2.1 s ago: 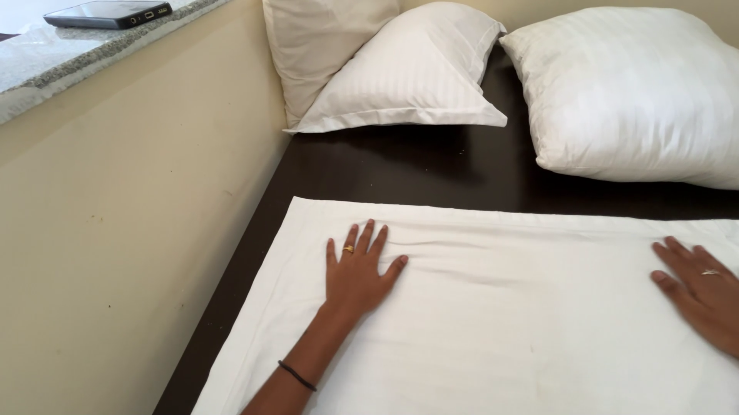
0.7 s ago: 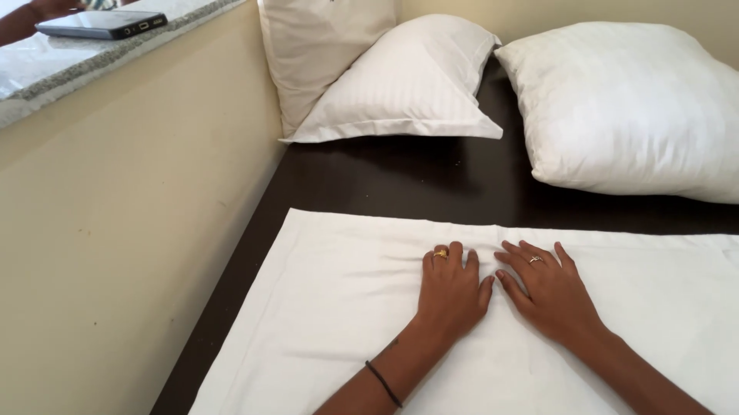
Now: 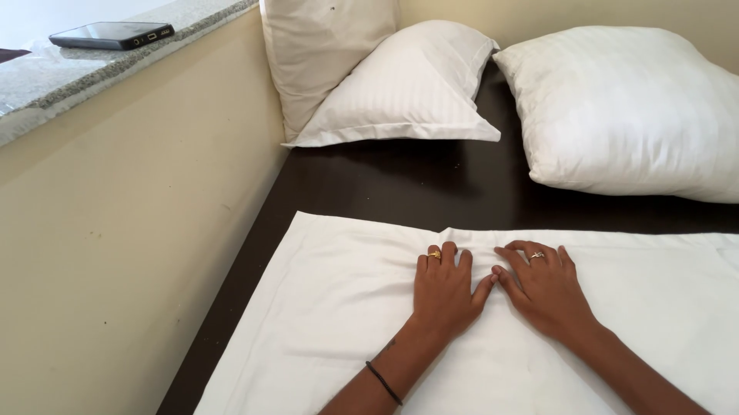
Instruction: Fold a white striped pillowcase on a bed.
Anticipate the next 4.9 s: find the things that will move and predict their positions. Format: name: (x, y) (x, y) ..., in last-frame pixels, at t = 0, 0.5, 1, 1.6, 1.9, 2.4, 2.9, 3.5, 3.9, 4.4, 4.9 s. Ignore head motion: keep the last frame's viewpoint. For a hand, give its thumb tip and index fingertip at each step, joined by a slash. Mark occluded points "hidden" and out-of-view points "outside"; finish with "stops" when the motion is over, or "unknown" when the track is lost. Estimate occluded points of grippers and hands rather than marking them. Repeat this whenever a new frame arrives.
white striped pillowcase: (502, 337) (501, 338) (498, 336) (497, 335) (497, 335) (500, 333) (500, 324) (497, 313) stops
left hand: (493, 277)/(464, 258) (478, 275)/(457, 242) (393, 241)/(383, 226) (371, 239)/(344, 220) (363, 238)/(334, 219) (374, 266)/(358, 239) (382, 275)/(365, 244) (452, 242)/(442, 214) (457, 251)/(448, 225) (418, 245)/(402, 216) (379, 240)/(349, 215)
right hand: (501, 275)/(501, 252) (503, 276)/(502, 244) (514, 270)/(512, 257) (521, 273)/(526, 241) (535, 276)/(534, 245) (661, 280)/(685, 254) (647, 288)/(663, 257) (483, 247)/(489, 214) (469, 258)/(471, 232) (586, 260)/(590, 230) (629, 256)/(645, 231)

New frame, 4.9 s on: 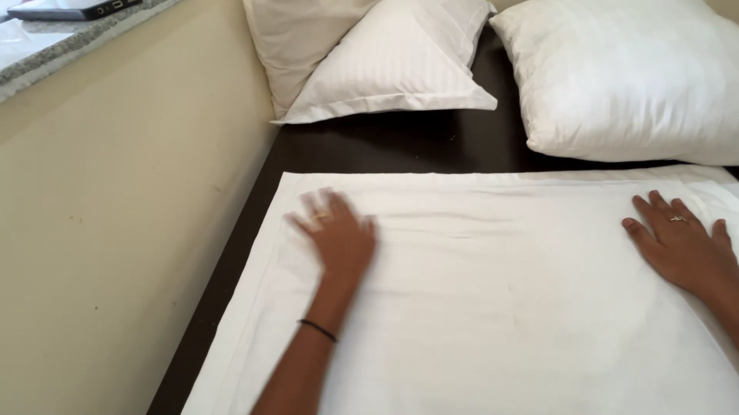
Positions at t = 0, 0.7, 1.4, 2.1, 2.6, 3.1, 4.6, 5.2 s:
left hand: (372, 221)/(339, 196) (354, 218)/(335, 197) (325, 217)/(302, 200) (325, 218)/(303, 200) (406, 236)/(390, 226) (414, 232)/(391, 204) (338, 233)/(324, 210) (335, 232)/(321, 209)
right hand: (627, 228)/(644, 202) (625, 231)/(640, 205) (453, 230)/(453, 201) (632, 222)/(647, 199) (588, 241)/(593, 231) (574, 234)/(572, 212) (684, 242)/(710, 218) (445, 295)/(450, 251)

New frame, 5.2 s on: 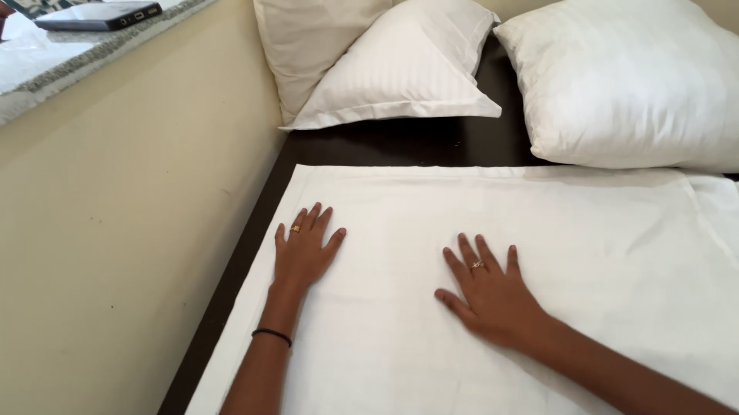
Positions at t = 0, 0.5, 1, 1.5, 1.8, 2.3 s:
left hand: (342, 234)/(328, 211) (347, 239)/(331, 220) (465, 310)/(464, 274) (334, 239)/(321, 218) (335, 238)/(321, 218) (497, 400)/(491, 353)
right hand: (451, 295)/(456, 253) (583, 297)/(579, 254) (610, 288)/(614, 250) (587, 300)/(589, 259) (553, 337)/(533, 292) (563, 412)/(549, 359)

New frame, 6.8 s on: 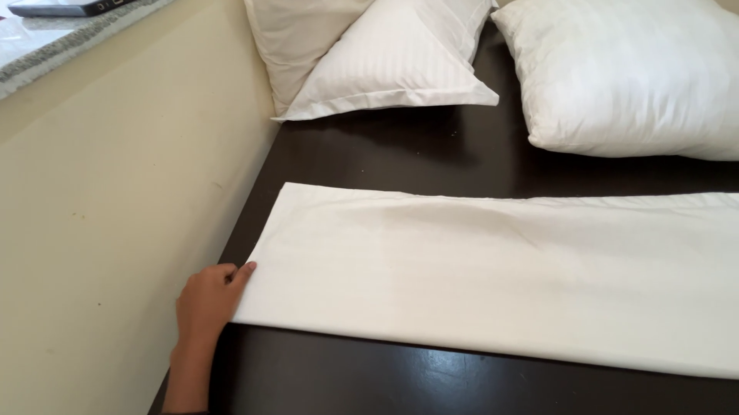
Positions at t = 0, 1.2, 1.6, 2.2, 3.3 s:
white striped pillowcase: (502, 271) (498, 310) (495, 307) (498, 313) (498, 313)
left hand: (251, 266)/(231, 300) (291, 214)/(277, 229) (278, 216)/(271, 229) (322, 214)/(309, 193) (391, 278)/(371, 239)

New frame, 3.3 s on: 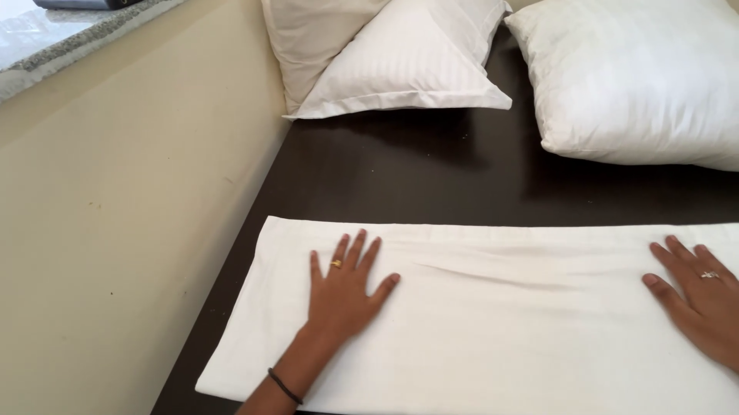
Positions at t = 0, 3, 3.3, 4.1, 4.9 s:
white striped pillowcase: (508, 317) (482, 267) (505, 269) stops
left hand: (399, 279)/(380, 239) (181, 160)/(179, 177) (366, 218)/(343, 187) (507, 333)/(486, 276) (508, 335)/(488, 280)

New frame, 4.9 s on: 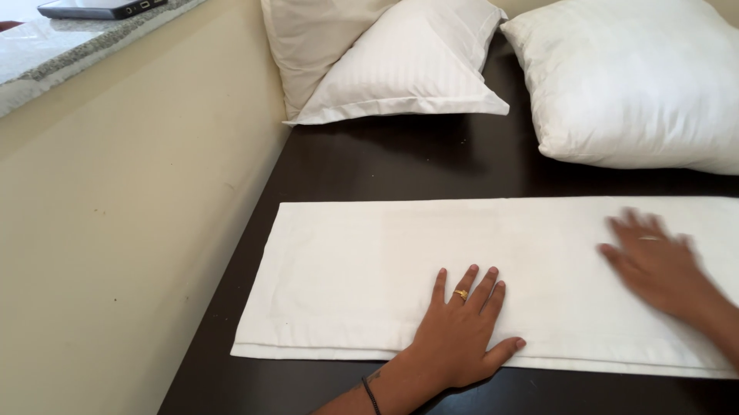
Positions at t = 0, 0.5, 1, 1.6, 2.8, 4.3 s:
white striped pillowcase: (516, 277) (516, 277) (516, 277) (516, 277) (518, 261) (509, 250)
left hand: (517, 342)/(496, 286) (525, 366)/(492, 288) (526, 365)/(515, 300) (516, 337)/(501, 289) (483, 294)/(472, 252) (492, 230)/(486, 203)
right hand: (605, 252)/(621, 221) (611, 258)/(621, 229) (535, 301)/(532, 258) (518, 323)/(503, 272) (526, 296)/(531, 247) (507, 236)/(504, 203)

